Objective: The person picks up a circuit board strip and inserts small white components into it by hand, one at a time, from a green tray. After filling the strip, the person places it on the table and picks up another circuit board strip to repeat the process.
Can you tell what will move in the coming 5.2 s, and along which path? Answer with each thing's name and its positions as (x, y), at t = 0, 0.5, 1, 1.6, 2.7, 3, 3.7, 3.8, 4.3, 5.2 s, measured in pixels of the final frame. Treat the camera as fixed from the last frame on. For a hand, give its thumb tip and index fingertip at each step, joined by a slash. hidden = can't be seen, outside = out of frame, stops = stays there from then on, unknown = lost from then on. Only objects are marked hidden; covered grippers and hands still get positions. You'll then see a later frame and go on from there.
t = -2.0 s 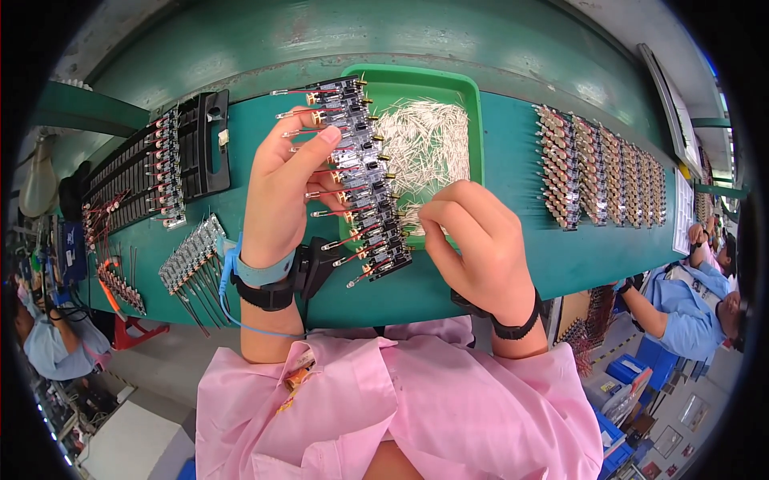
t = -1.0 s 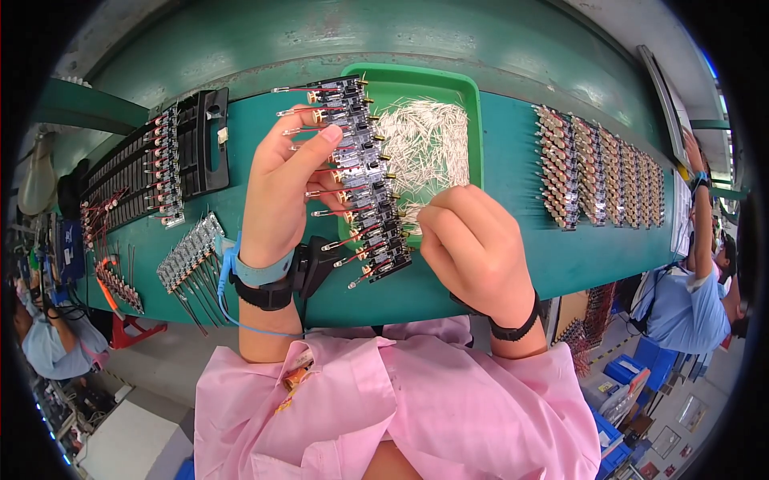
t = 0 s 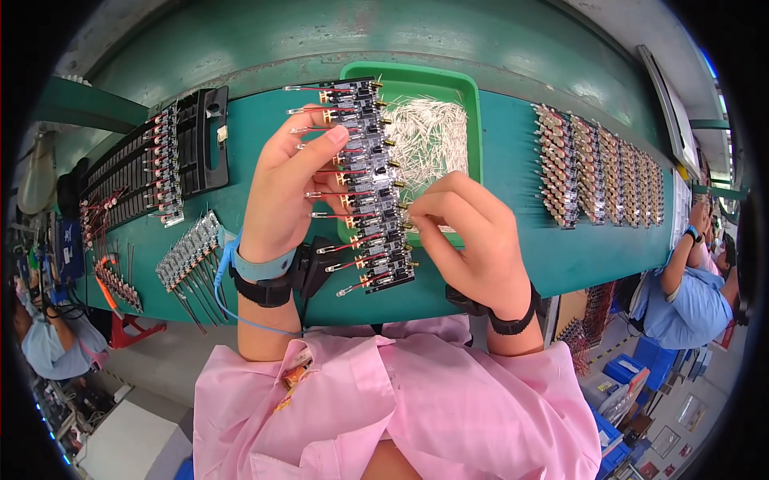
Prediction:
left hand: (339, 127)/(345, 122) (324, 118)/(329, 116) (329, 120)/(333, 118) (329, 120)/(333, 118) (331, 120)/(334, 118) (330, 120)/(334, 118) (334, 120)/(337, 118) (329, 119)/(333, 116) stops
right hand: (429, 221)/(424, 214) (433, 233)/(437, 227) (431, 234)/(435, 227) (437, 238)/(436, 231) unknown

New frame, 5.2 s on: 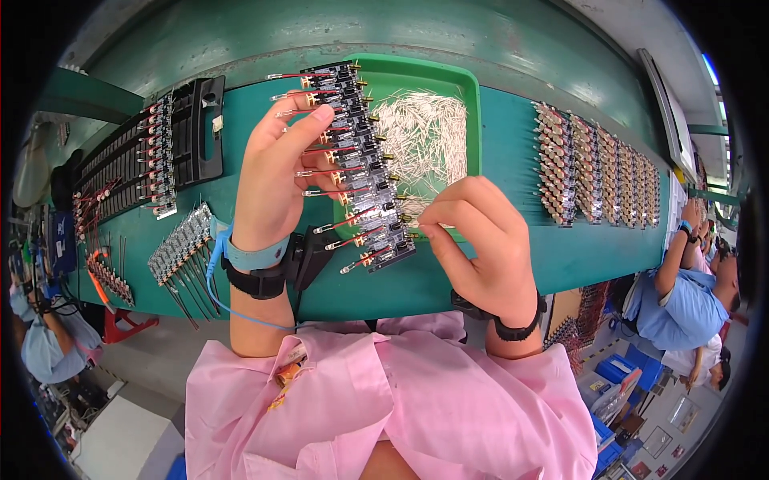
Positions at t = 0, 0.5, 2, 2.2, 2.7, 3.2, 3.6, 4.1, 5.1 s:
right hand: (437, 226)/(434, 220) (436, 226)/(434, 220) (441, 236)/(435, 218) (440, 236)/(437, 215) (443, 239)/(440, 222) (441, 239)/(428, 215) (441, 237)/(429, 212) (441, 240)/(432, 215) (441, 233)/(445, 202)

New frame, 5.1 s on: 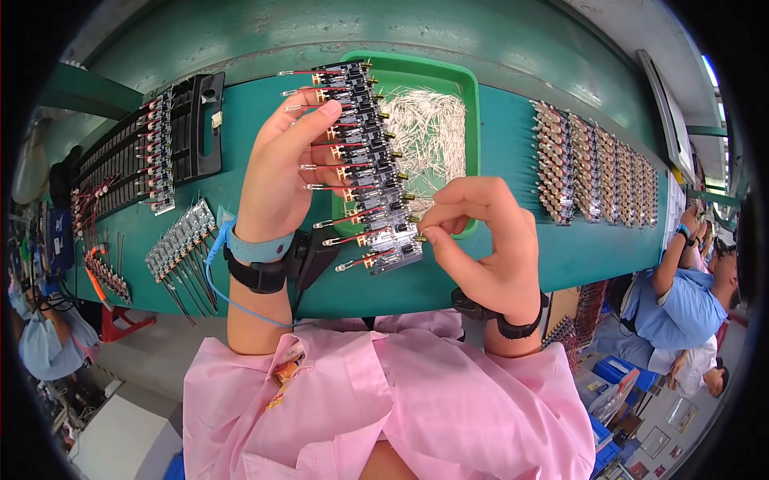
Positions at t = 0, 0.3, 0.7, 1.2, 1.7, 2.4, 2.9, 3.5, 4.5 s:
black circuit board strip with red wires: (369, 164) (366, 164) (367, 163) (372, 168) (373, 167) (380, 168) (379, 169) (378, 166) (367, 126)
left hand: (329, 100)/(332, 100) (329, 100)/(335, 98) (332, 101)/(335, 100) (335, 103)/(340, 101) (338, 102)/(343, 102) (347, 106)/(354, 104) (345, 104)/(352, 101) (348, 104)/(354, 102) (325, 99)/(330, 89)
right hand: (440, 229)/(444, 198) (443, 222)/(448, 197) (432, 218)/(429, 204) (433, 213)/(428, 201) (428, 224)/(434, 201) (427, 228)/(436, 205) (428, 229)/(439, 199) (430, 225)/(438, 205) (429, 205)/(418, 218)

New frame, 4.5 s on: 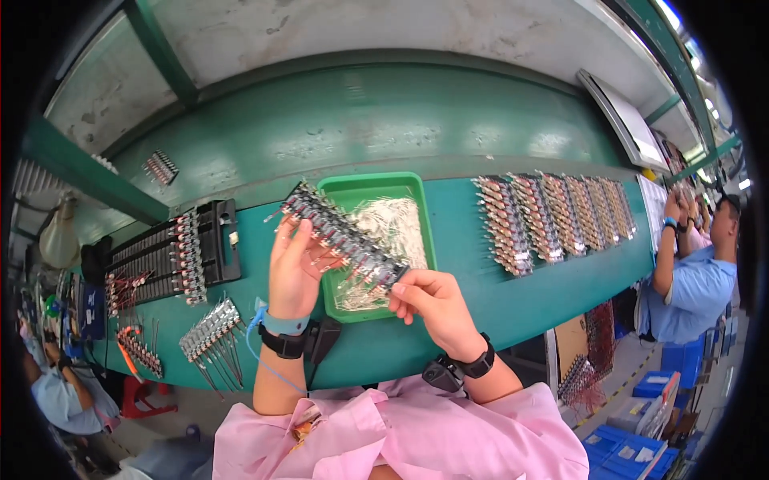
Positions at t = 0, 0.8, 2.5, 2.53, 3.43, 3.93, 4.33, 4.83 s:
black circuit board strip with red wires: (342, 236) (387, 120) (422, 106) (420, 105) (435, 132) stops
left hand: (309, 220)/(314, 211) (312, 210)/(334, 201) (182, 367)/(167, 367) (187, 365)/(174, 363) (272, 339)/(275, 339) (282, 343)/(281, 343) (275, 343)/(271, 342) (203, 299)/(206, 294)
right hand: (396, 288)/(390, 299) (435, 150)/(430, 155) (446, 115)/(436, 119) (446, 114)/(435, 118) (455, 358)/(448, 353) (453, 368)/(452, 369) (448, 356)/(446, 361) (425, 345)/(411, 350)

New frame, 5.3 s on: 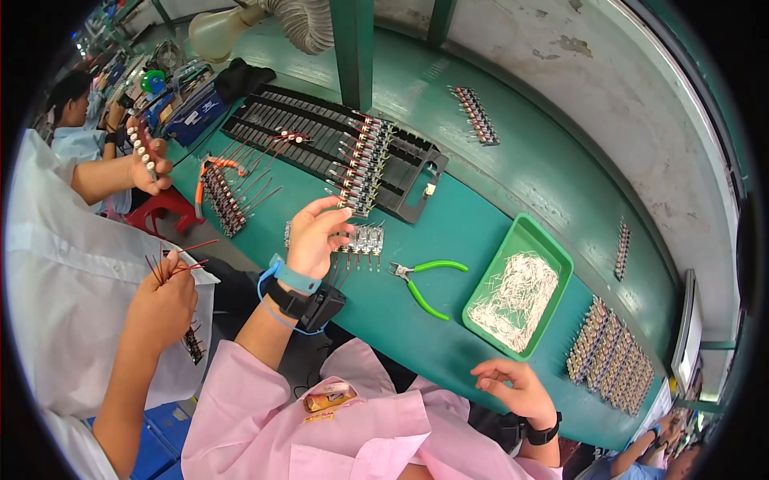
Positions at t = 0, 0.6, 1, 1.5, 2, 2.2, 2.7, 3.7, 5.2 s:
black circuit board strip with red wires: (364, 167) (339, 254) (324, 268) (322, 271) (308, 271) (309, 268) (283, 264) (251, 259) (187, 149)
black circuit board strip with red wires: (475, 115) (475, 115) (475, 115) (475, 115) (475, 115) (475, 115) (475, 115) (475, 115) (553, 179)
left hand: (347, 211)/(342, 200) (295, 308)/(298, 289) (279, 331)/(281, 311) (273, 336)/(275, 318) (266, 343)/(266, 326) (266, 344)/(266, 326) (256, 345)/(254, 328) (236, 344)/(235, 323) (399, 316)/(398, 320)
right hand: (484, 384)/(477, 375) (438, 329)/(425, 306) (387, 325)/(370, 298) (383, 320)/(366, 287) (377, 319)/(362, 281) (383, 324)/(363, 283) (367, 323)/(338, 279) (352, 314)/(319, 269) (581, 202)/(582, 202)

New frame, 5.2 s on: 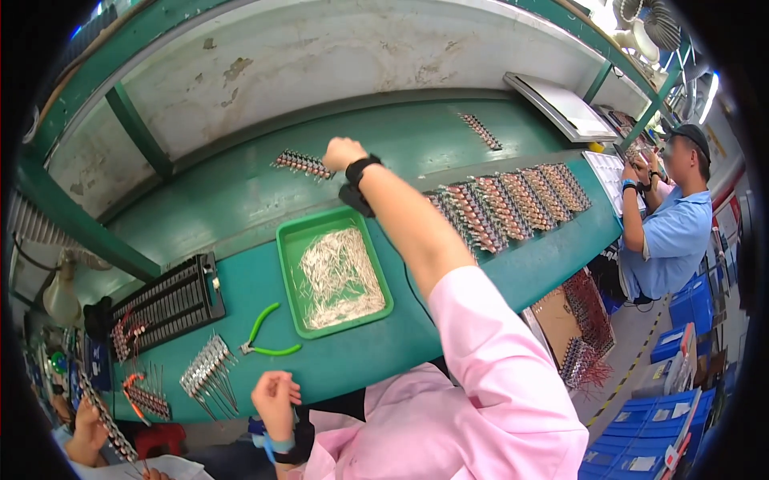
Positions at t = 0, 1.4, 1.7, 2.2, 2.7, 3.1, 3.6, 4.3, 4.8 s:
black circuit board strip with red wires: (304, 164) (304, 208) (265, 274) (268, 284) (305, 278) (301, 293) (310, 302) (317, 313) (316, 315)
left hand: (282, 375)/(288, 377) (263, 253)/(278, 244) (246, 280)/(250, 269) (241, 286)/(244, 274) (276, 262)/(280, 257) (273, 271)/(275, 266) (283, 278)/(286, 272) (305, 299)/(305, 286) (305, 303)/(306, 288)
right hand: (328, 157)/(334, 153) (325, 212)/(329, 217) (335, 297)/(332, 291) (355, 296)/(345, 291) (357, 298)/(352, 294) (356, 306)/(351, 304) (344, 291)/(338, 288) (340, 267)/(338, 250) (339, 269)/(336, 245)

